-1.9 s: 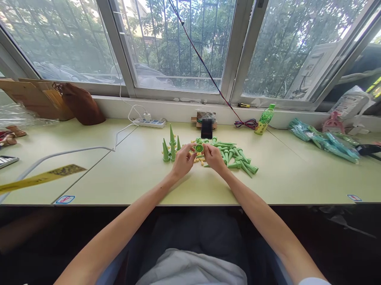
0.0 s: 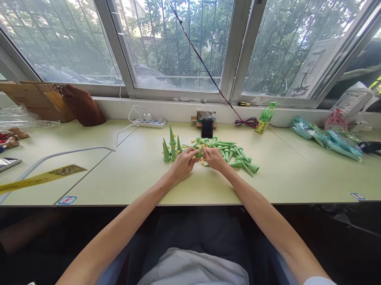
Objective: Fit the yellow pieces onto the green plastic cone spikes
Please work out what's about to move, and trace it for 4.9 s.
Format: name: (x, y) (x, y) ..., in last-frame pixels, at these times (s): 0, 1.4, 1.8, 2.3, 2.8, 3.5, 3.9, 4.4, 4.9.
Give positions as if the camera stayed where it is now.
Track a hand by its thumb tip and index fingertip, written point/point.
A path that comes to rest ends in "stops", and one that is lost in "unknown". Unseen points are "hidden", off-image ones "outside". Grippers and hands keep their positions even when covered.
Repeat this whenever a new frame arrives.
green plastic cone spike: (199, 154) (201, 157) (201, 157) (201, 158) (198, 157) (194, 159) stops
left hand: (199, 158)/(202, 155) (205, 156)/(198, 161) (204, 158)/(198, 160) (204, 158)/(198, 159) (201, 152)/(200, 153) (195, 159)/(193, 153) stops
right hand: (202, 148)/(206, 157) (201, 146)/(207, 156) (202, 147)/(208, 156) (201, 146)/(208, 157) (197, 148)/(206, 157) (205, 149)/(206, 153) (201, 156)/(201, 158) (200, 160)/(197, 161) (200, 161)/(200, 163)

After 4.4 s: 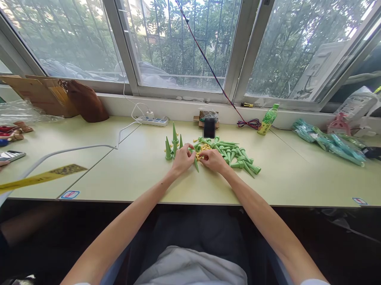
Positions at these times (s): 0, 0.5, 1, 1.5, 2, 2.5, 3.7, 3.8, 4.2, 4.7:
small yellow plastic piece: (199, 158) (200, 158) (199, 151) (200, 150) (202, 147) (206, 145) stops
left hand: (194, 153)/(195, 151) (195, 153)/(195, 152) (200, 155)/(200, 154) (203, 153)/(202, 158) (201, 150)/(201, 154) (198, 146)/(197, 155) (197, 153)/(194, 143) (199, 153)/(195, 143) stops
right hand: (201, 160)/(199, 160) (201, 160)/(201, 162) (201, 150)/(202, 152) (201, 147)/(202, 150) (202, 145)/(203, 148) stops

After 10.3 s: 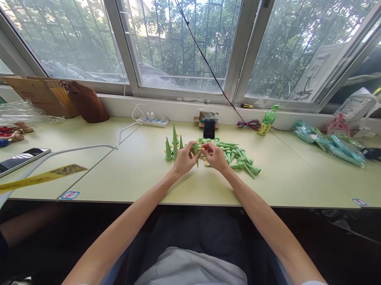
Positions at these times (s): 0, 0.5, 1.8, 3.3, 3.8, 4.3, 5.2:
green plastic cone spike: (196, 154) (197, 154) (197, 154) (197, 155) (198, 156) (195, 154) (195, 147)
left hand: (202, 153)/(199, 146) (201, 154)/(199, 146) (202, 153)/(199, 146) (203, 154)/(199, 146) (203, 155)/(199, 147) (199, 153)/(202, 145) (200, 151)/(195, 155)
right hand: (201, 149)/(201, 150) (200, 148)/(202, 151) (201, 148)/(203, 150) (201, 148)/(204, 153) (202, 148)/(207, 154) (206, 142)/(210, 153) (207, 141)/(207, 155)

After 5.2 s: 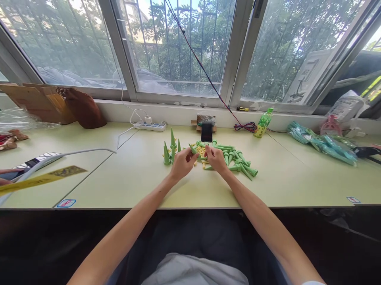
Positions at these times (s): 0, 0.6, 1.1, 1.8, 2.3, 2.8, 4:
green plastic cone spike: (193, 150) (159, 132) (162, 134) (164, 135) (166, 138) stops
left hand: (199, 154)/(194, 159) (167, 133)/(165, 139) (167, 137)/(165, 141) (168, 138)/(165, 142) (169, 141)/(167, 144) (169, 139)/(165, 140) (191, 152)/(195, 148)

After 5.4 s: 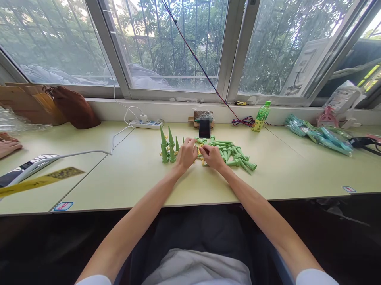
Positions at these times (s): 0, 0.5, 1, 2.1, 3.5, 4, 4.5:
green plastic cone spike: hidden (194, 150) (198, 147) (207, 138) (202, 138) (201, 140) (202, 137)
left hand: (195, 146)/(199, 143) (197, 153)/(199, 156) (199, 151)/(202, 151) (206, 152)/(209, 153) (204, 147)/(204, 143) (203, 144)/(204, 145) (205, 145)/(206, 142)
right hand: (199, 148)/(204, 155) (200, 149)/(203, 156) (201, 147)/(202, 153) (207, 139)/(211, 139) (205, 142)/(202, 141) (201, 146)/(203, 142) (203, 143)/(204, 143)

